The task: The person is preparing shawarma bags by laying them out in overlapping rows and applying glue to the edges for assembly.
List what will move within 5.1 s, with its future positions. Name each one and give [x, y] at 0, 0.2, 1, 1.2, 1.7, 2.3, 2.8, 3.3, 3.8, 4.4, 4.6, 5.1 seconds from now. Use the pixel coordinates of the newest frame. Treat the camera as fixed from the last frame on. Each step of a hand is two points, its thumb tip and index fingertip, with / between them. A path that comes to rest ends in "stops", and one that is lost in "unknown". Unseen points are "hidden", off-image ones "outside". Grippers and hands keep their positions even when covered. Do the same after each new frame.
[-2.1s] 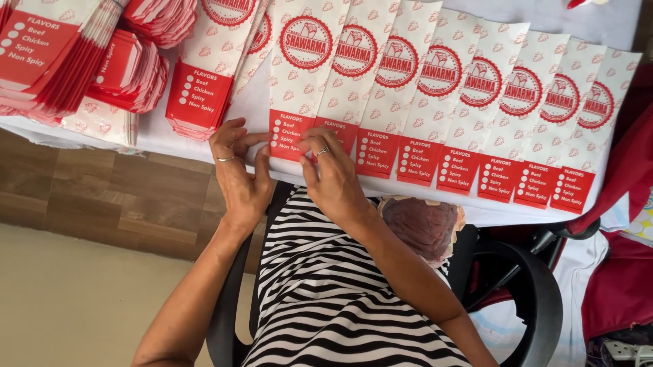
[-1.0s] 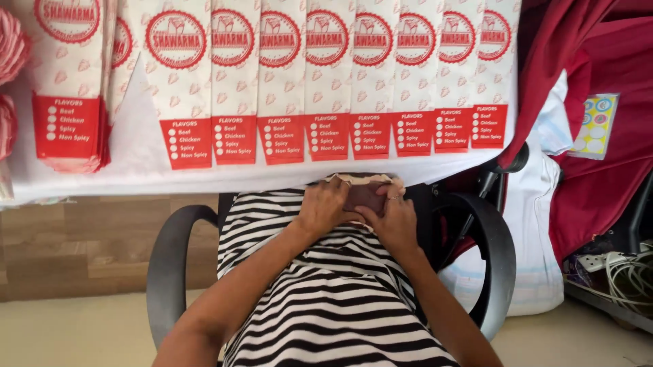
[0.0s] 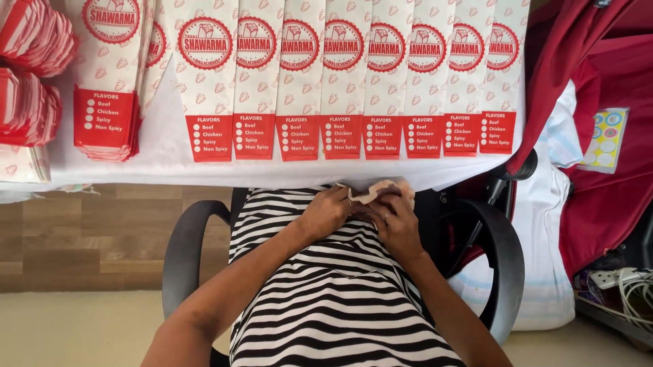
bunch of red and white shawarma paper bags: [349, 77] [349, 77] [349, 77] [349, 77] [349, 77] [349, 77] [349, 77] [338, 77] [327, 77] [309, 102] [309, 109] [318, 115]
brown cloth pad with tan edges: [375, 197] [372, 198] [365, 207] stops
left hand: [359, 205]/[351, 205] [358, 208]/[351, 204] [323, 208]/[291, 207] [294, 154]/[281, 156] [276, 148]/[282, 145] [283, 150]/[282, 142] [214, 126]/[217, 110] [290, 131]/[249, 73] [297, 90]/[254, 51] [313, 129]/[264, 77] [314, 136]/[266, 88] [303, 141]/[266, 90]
right hand: [370, 208]/[370, 201] [367, 207]/[373, 205] [366, 189]/[366, 184] [317, 156]/[314, 150] [302, 148]/[300, 149] [305, 151]/[299, 150] [394, 117]/[408, 95] [395, 125]/[429, 84] [376, 111]/[415, 84] [382, 92]/[424, 44] [359, 123]/[389, 109] [371, 125]/[379, 91]

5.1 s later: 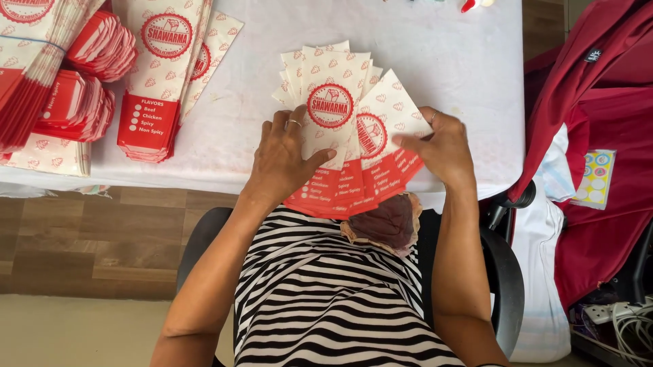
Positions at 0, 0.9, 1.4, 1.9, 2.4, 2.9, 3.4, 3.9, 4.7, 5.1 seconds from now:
bunch of red and white shawarma paper bags: [343, 133] [342, 121] [348, 72] [326, 78] [333, 92] [361, 96] [330, 103] [355, 103] [374, 116] [369, 119]
left hand: [331, 154]/[301, 107] [347, 158]/[316, 121] [329, 109]/[333, 102] [305, 82]/[322, 64] [339, 87]/[335, 59] [310, 101]/[295, 73] [371, 117]/[351, 86] [311, 103]/[297, 81] [314, 140]/[288, 90] [304, 132]/[289, 96]
right hand: [391, 144]/[399, 115] [360, 122]/[384, 133] [387, 98]/[406, 72] [404, 104]/[407, 101] [387, 149]/[460, 92] [414, 120]/[456, 96] [370, 121]/[438, 76] [407, 124]/[441, 102] [509, 134]/[529, 127] [487, 126]/[525, 113]

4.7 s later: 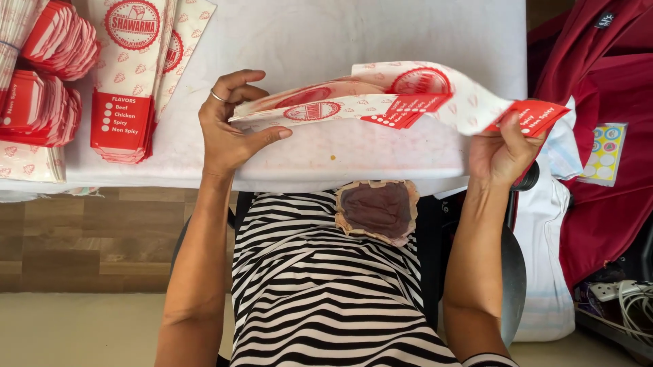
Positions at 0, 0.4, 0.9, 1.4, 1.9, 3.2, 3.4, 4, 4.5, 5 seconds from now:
bunch of red and white shawarma paper bags: [357, 102] [352, 105] [346, 110] [341, 108] [341, 108] [332, 113] [334, 111] [329, 106] [330, 113] [328, 113]
left hand: [292, 132]/[259, 78] [281, 124]/[262, 85] [290, 134]/[268, 89] [288, 133]/[266, 87] [290, 135]/[264, 89] [287, 122]/[262, 78] [288, 121]/[263, 78] [289, 120]/[263, 81] [287, 116]/[268, 88] [288, 121]/[269, 86]
right hand: [507, 113]/[529, 105] [483, 105]/[525, 90] [448, 94]/[446, 87] [426, 119]/[436, 109] [405, 133]/[438, 101] [414, 127]/[429, 122] [403, 126]/[434, 95] [424, 84]/[433, 76] [418, 78]/[418, 75] [419, 85]/[418, 81]

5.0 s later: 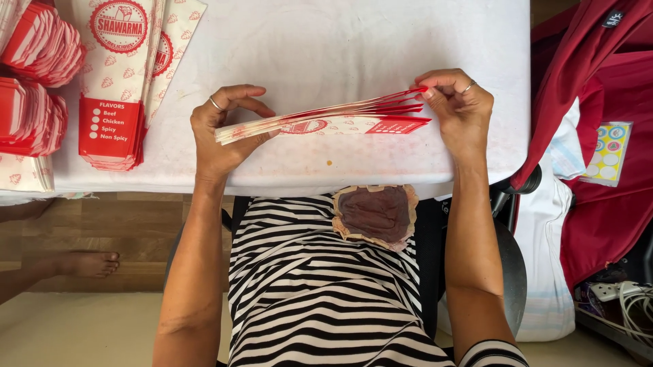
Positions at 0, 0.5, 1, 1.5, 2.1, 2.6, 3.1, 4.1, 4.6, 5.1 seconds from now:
bunch of red and white shawarma paper bags: [324, 119] [323, 123] [330, 134] [328, 132] [330, 129] [329, 136] [334, 152] [379, 279] [363, 217] [358, 111]
left hand: [282, 128]/[262, 93] [283, 131]/[260, 91] [287, 150]/[266, 115] [290, 145]/[271, 115] [286, 137]/[271, 118] [292, 141]/[278, 117] [284, 153]/[254, 108] [380, 257]/[397, 254] [351, 212]/[358, 213] [265, 127]/[268, 106]
right hand: [419, 90]/[418, 85] [396, 134]/[405, 104] [430, 129]/[433, 127] [416, 138]/[447, 91] [457, 137]/[430, 92] [393, 143]/[424, 94] [444, 159]/[462, 151] [402, 272]/[403, 260] [400, 232]/[396, 181] [470, 105]/[485, 96]

